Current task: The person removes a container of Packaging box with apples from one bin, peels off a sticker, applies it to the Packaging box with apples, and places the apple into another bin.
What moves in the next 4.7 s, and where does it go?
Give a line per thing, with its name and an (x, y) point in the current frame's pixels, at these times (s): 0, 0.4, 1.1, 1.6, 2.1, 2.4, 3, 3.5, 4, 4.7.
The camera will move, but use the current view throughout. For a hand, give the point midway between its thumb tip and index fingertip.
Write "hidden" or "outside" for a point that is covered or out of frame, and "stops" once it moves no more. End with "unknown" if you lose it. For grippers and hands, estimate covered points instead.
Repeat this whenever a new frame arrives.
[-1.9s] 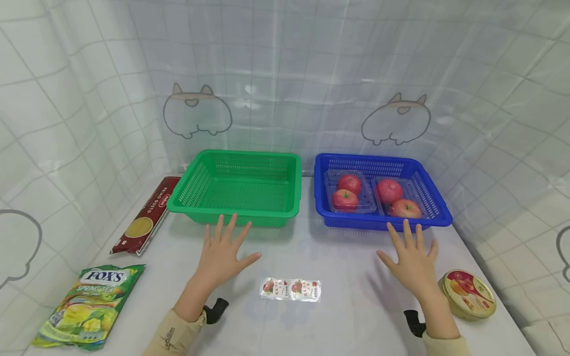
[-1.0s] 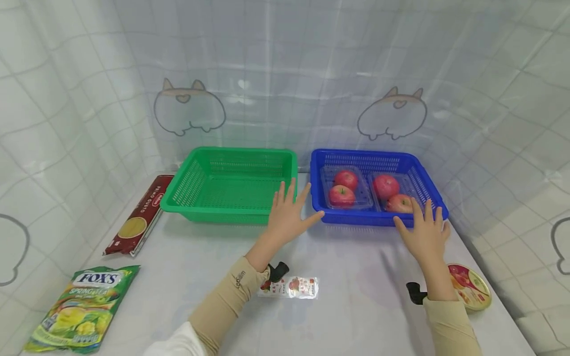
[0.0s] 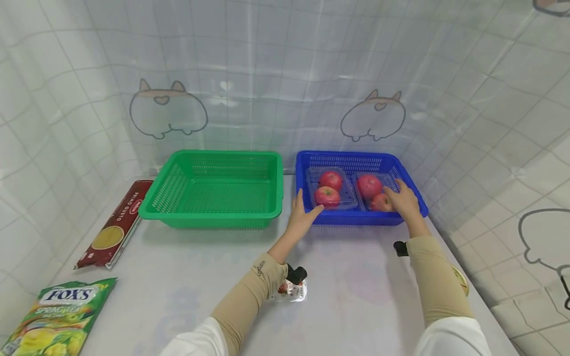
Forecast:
clear plastic box of two apples: (376, 193) (376, 192) (374, 191) (371, 190) (379, 179) (374, 173) (340, 171) (325, 175) (314, 183) (292, 219)
right hand: (387, 183) (385, 184) (381, 189) (385, 189) (394, 176) (390, 170) (360, 170) (340, 178) (352, 174) (320, 216)

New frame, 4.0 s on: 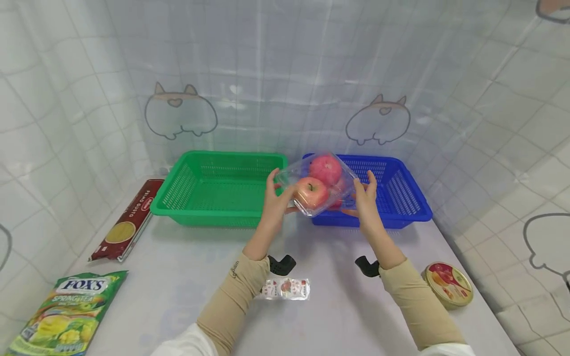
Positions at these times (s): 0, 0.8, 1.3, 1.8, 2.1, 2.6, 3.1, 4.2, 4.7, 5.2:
clear plastic box of two apples: (317, 183) (295, 217) (293, 250) (290, 249) stops
white fruit label sticker: (295, 289) (295, 289) (295, 289) (295, 289) (295, 289) (295, 289) (295, 289) (290, 304) (296, 301) (301, 276)
clear sticker backing sheet: (281, 289) (281, 289) (281, 289) (281, 289) (281, 289) (280, 291) (282, 295) (280, 307) stops
left hand: (279, 177) (251, 199) (249, 240) (254, 248) (254, 246) (254, 276) (269, 304) (277, 309) (269, 310) (269, 305)
right hand: (355, 175) (322, 215) (318, 247) (311, 248) (309, 247) (315, 261) (320, 272) (280, 307) (286, 301) (300, 266)

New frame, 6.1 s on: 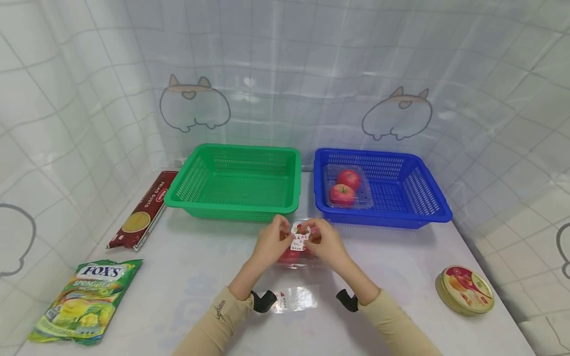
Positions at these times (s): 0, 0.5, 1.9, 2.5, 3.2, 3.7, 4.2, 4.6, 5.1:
clear plastic box of two apples: (299, 245) (299, 245) (300, 244) (299, 247) (295, 243) (301, 240) (305, 238) (303, 237) (286, 217)
white fruit label sticker: (300, 236) (301, 238) (299, 238) (297, 244) (294, 241) (305, 232) (310, 229) (307, 227) (288, 209)
left hand: (284, 234) (286, 245) (266, 228) (266, 231) (253, 227) (257, 232) (266, 236) (267, 238) (250, 226)
right hand: (297, 238) (295, 240) (320, 233) (319, 237) (322, 228) (336, 207) (331, 197) (326, 193) (317, 200)

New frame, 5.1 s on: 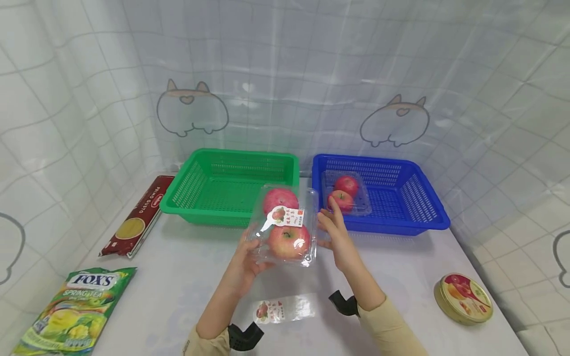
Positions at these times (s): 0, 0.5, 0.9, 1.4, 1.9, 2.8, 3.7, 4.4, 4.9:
clear plastic box of two apples: (285, 223) (275, 204) (272, 196) (261, 177) (256, 177) (262, 189) stops
white fruit label sticker: (287, 216) (278, 195) (275, 188) (264, 167) (257, 169) (262, 181) stops
left hand: (248, 233) (242, 215) (239, 205) (195, 197) (156, 204) (162, 207) (162, 207) (161, 206) (169, 199)
right hand: (317, 206) (295, 213) (291, 202) (278, 183) (268, 180) (270, 189) (272, 185) (273, 181) (310, 177)

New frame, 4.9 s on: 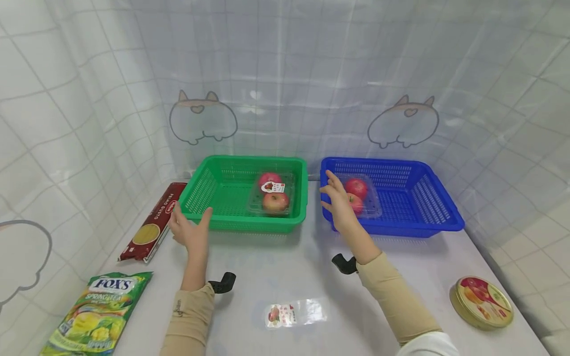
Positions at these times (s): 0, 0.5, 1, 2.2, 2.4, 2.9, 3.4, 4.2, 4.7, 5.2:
clear plastic box of two apples: (357, 196) (357, 196) (357, 196) (354, 195) (353, 195) (355, 195) (356, 184) (347, 185) (343, 184) (333, 186)
left hand: (182, 204) (230, 195) (286, 192) (328, 207) (328, 208) (328, 208) (327, 200) (322, 185) (316, 182) (304, 184)
right hand: (318, 180) (355, 185) (379, 183) (365, 195) (365, 195) (370, 194) (372, 187) (360, 190) (353, 191) (354, 189)

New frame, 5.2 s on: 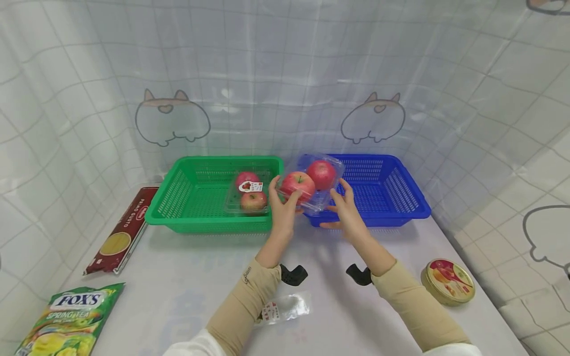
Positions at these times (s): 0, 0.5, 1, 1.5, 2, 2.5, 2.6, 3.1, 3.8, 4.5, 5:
clear plastic box of two apples: (310, 183) (304, 191) (299, 210) (293, 223) (293, 245) (291, 254) stops
left hand: (281, 182) (269, 186) (260, 194) (251, 206) (250, 230) (251, 239) (251, 239) (251, 241) (243, 271) (259, 317) (266, 311)
right hand: (330, 184) (346, 174) (324, 193) (318, 210) (316, 232) (312, 242) (311, 242) (310, 244) (314, 238) (276, 283) (266, 304)

